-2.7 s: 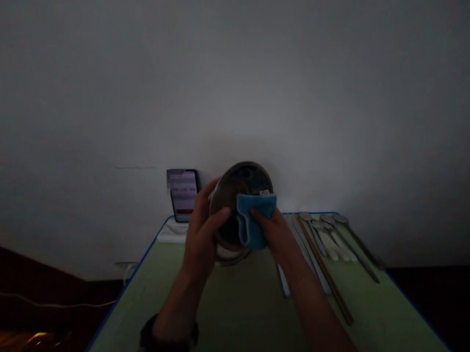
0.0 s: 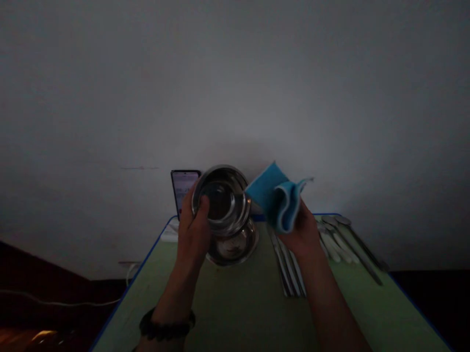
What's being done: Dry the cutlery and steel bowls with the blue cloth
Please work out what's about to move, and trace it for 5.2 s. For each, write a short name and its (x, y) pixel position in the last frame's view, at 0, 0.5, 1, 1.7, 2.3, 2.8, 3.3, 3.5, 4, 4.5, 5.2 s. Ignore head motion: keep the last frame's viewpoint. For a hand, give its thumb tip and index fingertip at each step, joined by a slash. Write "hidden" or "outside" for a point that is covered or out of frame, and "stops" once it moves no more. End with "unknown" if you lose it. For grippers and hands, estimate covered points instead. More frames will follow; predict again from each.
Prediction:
steel bowl: (221, 200) (238, 209) (240, 208) (260, 208) (223, 203) (235, 248) (240, 202) (248, 247) (242, 268) (243, 199) (237, 257)
blue cloth: (277, 198) hidden hidden (258, 204) (228, 214) (252, 233) (273, 225) (280, 224) (268, 238) (274, 224) (263, 222)
left hand: (207, 195)/(202, 179) (226, 199)/(225, 183) (228, 201)/(223, 188) (243, 206)/(243, 191) (192, 191)/(199, 180) (235, 225)/(222, 246) (201, 196)/(218, 202) (223, 213)/(227, 230) (234, 214)/(232, 239) (214, 205)/(223, 203) (222, 208)/(219, 235)

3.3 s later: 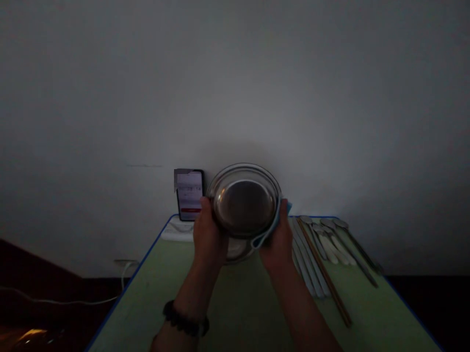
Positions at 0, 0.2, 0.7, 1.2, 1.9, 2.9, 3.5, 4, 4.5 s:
steel bowl: (244, 201) (251, 246) (246, 264) (247, 199) (241, 255) (237, 227) (236, 213) (234, 201) (233, 191)
blue cloth: (275, 225) (282, 224) (272, 237) (276, 224) (266, 221) (242, 207) (270, 211) (261, 199) (260, 218)
left hand: (206, 195)/(222, 201) (228, 211)/(231, 228) (239, 212)/(236, 237) (218, 204)/(227, 202) (227, 207)/(224, 233) (217, 199)/(224, 223) (208, 196)/(219, 220) (241, 208)/(244, 229) (210, 206)/(230, 213)
right hand: (286, 199)/(267, 197) (274, 207)/(272, 221) (263, 216)/(264, 231) (287, 200)/(270, 199) (261, 208)/(265, 224) (246, 227)/(249, 192) (273, 208)/(270, 188) (249, 220)/(253, 191) (262, 213)/(256, 198)

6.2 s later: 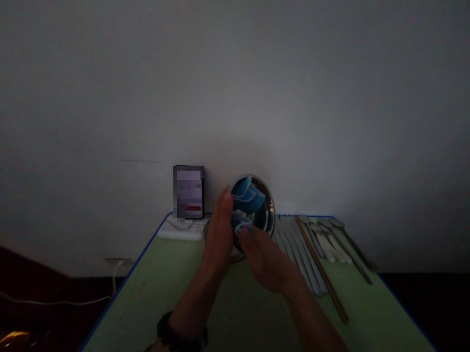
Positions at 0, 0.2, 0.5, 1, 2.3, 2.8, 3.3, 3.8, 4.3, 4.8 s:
steel bowl: hidden (244, 205) (258, 212) (220, 220) (382, 315) (390, 318) (395, 320) (402, 327) stops
steel bowl: (229, 244) (229, 244) (229, 244) (229, 244) hidden hidden hidden (225, 247) (218, 257) (230, 271)
blue cloth: (248, 203) (242, 216) (272, 197) (244, 257) (253, 320) (253, 320) (253, 320) (242, 319) (273, 266) (244, 243)
right hand: (240, 232)/(220, 225) (241, 242)/(232, 230) (251, 220)/(251, 199) (242, 331)/(234, 287) (409, 306)/(399, 310) (413, 311)/(405, 316) (397, 284)/(402, 280) outside/(250, 315) (281, 272)/(275, 279) (253, 246)/(243, 223)

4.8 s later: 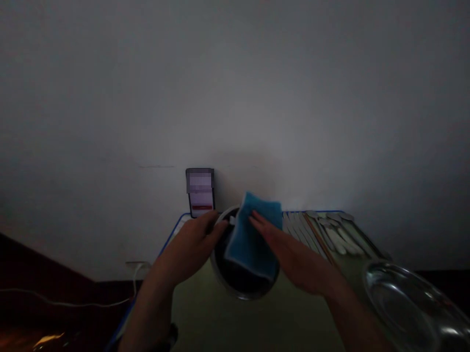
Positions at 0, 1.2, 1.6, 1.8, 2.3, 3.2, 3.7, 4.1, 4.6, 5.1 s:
steel bowl: (244, 254) (255, 238) (259, 246) (263, 202) (265, 203) (269, 249) (261, 285) (264, 281) (251, 222) (270, 250)
blue cloth: (255, 235) (278, 222) (275, 220) (276, 219) (279, 218) (288, 226) (266, 262) (270, 251) (266, 226) (287, 241)
left hand: (227, 222)/(222, 234) (239, 231)/(241, 237) (246, 234)/(251, 238) (252, 217)/(247, 216) (244, 210)/(241, 220) (254, 235)/(256, 222) (243, 260)/(254, 267) (251, 243)/(253, 258) (234, 211)/(232, 221) (251, 226)/(245, 221)
right hand: (263, 232)/(253, 214) (271, 222)/(269, 217) (269, 217)/(270, 218) (276, 210)/(270, 205) (281, 208)/(274, 201) (287, 226)/(278, 217) (270, 237)/(258, 242) (264, 230)/(262, 226) (283, 207)/(277, 207) (283, 221)/(280, 216)

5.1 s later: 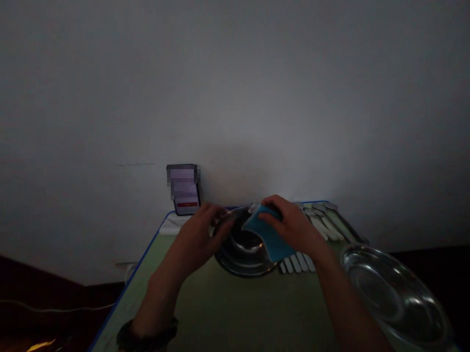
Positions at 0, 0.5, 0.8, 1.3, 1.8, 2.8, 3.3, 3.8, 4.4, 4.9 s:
steel bowl: (246, 242) (244, 238) (235, 216) (243, 193) (248, 253) (228, 207) (240, 208) (253, 209) (233, 207) (225, 209)
blue cloth: (269, 232) (256, 219) (251, 211) (261, 205) (262, 229) (257, 213) (258, 209) (260, 204) (256, 197) (226, 213)
left hand: (230, 220)/(226, 216) (224, 207)/(215, 225) (203, 201)/(206, 217) (218, 208)/(228, 218) (232, 216)/(219, 237) (212, 208)/(219, 211) unknown
right hand: (261, 213)/(259, 208) (256, 201)/(258, 199) (264, 190)/(264, 191) (275, 188)/(275, 189) (256, 208)/(258, 202) (272, 189)/(269, 196) unknown

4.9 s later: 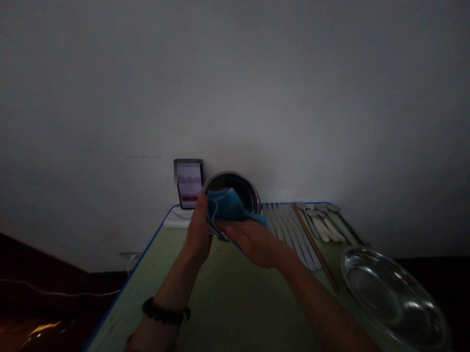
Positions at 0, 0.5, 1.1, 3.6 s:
steel bowl: (231, 204) (233, 211) (227, 226) (242, 240)
blue cloth: (231, 208) (248, 216) (277, 205) (289, 227)
left hand: (202, 191)/(223, 190) (209, 193)/(219, 196) (223, 202)/(216, 222) (225, 203)/(230, 218)
right hand: (228, 229)/(207, 221) (246, 237)/(241, 234) (278, 208)/(267, 199) (268, 212)/(260, 207)

